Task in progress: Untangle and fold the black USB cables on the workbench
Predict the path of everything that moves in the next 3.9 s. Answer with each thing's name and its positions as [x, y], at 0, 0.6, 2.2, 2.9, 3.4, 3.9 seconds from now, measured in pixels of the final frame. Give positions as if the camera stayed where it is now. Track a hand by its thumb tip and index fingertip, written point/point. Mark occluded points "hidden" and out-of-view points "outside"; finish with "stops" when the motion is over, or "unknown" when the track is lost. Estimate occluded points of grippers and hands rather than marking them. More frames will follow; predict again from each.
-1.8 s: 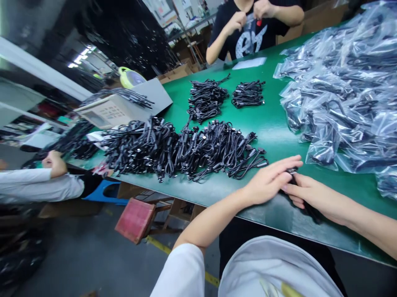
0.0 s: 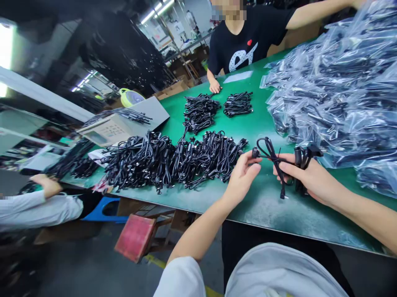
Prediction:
bunch of folded black USB cables: [302, 169] [279, 177] [268, 171] [281, 158] [285, 185] [293, 189]
folded black USB cable: [274, 161] [269, 159] [256, 124] stops
left hand: [259, 165]/[261, 155] [261, 155]/[273, 158] [280, 186]/[278, 176] [263, 167]/[274, 151] [266, 173]/[281, 159] [290, 211]/[299, 206]
right hand: [275, 165]/[268, 163] [278, 177]/[267, 166] [269, 171]/[272, 178] [265, 165]/[274, 168] [291, 178]/[291, 183] [279, 178]/[274, 173]

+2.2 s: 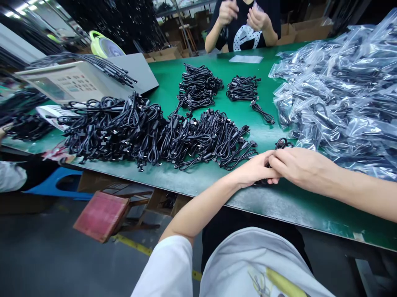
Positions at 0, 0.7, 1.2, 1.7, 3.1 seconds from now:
bunch of folded black USB cables: [275, 161] [295, 149] [294, 176] [300, 180] [284, 172]
left hand: [285, 176]/[283, 167] [271, 156]/[285, 141] [279, 161]/[292, 150] [293, 201]/[302, 197] [279, 168]/[295, 184]
right hand: [277, 161]/[276, 169] [279, 154]/[285, 159] [303, 170]/[300, 175] [292, 168]/[281, 164] [302, 165]/[291, 159]

